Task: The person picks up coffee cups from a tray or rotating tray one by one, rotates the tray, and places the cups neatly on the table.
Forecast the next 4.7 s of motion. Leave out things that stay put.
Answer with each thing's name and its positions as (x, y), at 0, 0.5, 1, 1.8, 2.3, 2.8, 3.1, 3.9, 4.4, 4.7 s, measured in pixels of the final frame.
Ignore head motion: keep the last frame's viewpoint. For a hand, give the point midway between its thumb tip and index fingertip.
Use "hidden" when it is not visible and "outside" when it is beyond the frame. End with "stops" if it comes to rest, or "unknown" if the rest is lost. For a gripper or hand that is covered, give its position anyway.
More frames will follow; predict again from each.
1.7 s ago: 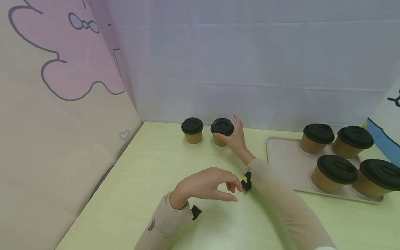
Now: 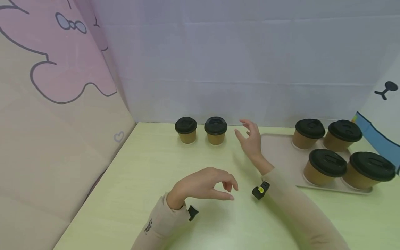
left hand: (233, 196) (234, 196) (234, 196) (232, 190) (228, 182) (227, 176) (227, 175) (230, 162) (233, 154) (250, 158)
right hand: (237, 125) (248, 127) (264, 131) (296, 127) (336, 121) (346, 121) (351, 122) (368, 124) (374, 123) (373, 123)

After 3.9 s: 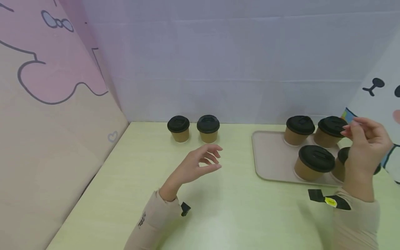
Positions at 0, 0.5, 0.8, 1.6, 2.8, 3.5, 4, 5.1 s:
left hand: (220, 159) (224, 152) (241, 155) (277, 154) (299, 156) (304, 156) (306, 154) (315, 153)
right hand: (352, 119) (357, 118) (357, 118) (342, 120) (346, 121) (347, 120) (347, 121) (359, 120)

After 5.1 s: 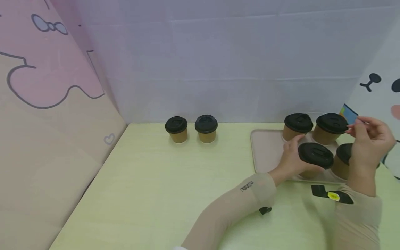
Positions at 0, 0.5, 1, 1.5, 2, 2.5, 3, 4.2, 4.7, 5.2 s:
brown paper coffee cup with black lid: (314, 160) (315, 160) (315, 159) (315, 160) (315, 159) (315, 157) (315, 155) (304, 149) (300, 147) (296, 144)

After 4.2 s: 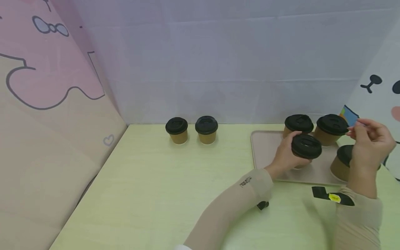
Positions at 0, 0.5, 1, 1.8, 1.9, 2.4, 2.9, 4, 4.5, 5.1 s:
brown paper coffee cup with black lid: (304, 151) (300, 149) (296, 145) (291, 142) (290, 142) (283, 136) (276, 133) (265, 130) (260, 129) (253, 128)
left hand: (306, 146) (302, 143) (298, 140) (293, 137) (291, 137) (284, 131) (277, 128) (265, 124) (260, 123) (254, 121)

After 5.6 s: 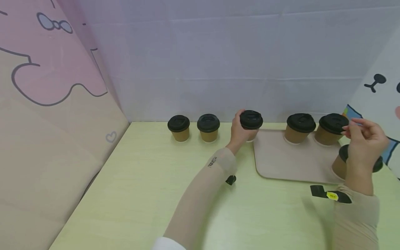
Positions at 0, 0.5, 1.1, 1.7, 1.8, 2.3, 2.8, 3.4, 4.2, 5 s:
brown paper coffee cup with black lid: (251, 126) (245, 126) (243, 127) stops
left hand: (251, 119) (245, 120) (243, 121) (242, 122) (242, 122) (241, 122) (241, 122) (241, 121) (248, 116) (229, 122)

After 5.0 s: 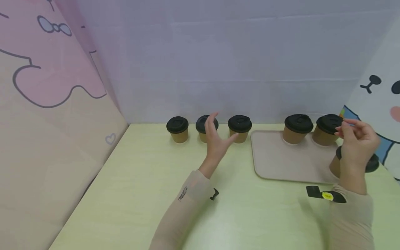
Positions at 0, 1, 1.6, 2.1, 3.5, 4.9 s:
left hand: (228, 122) (202, 129) (195, 132) (192, 134) (188, 135) (188, 135)
right hand: (343, 120) (338, 120) (331, 120) (329, 121) (321, 119) (364, 136)

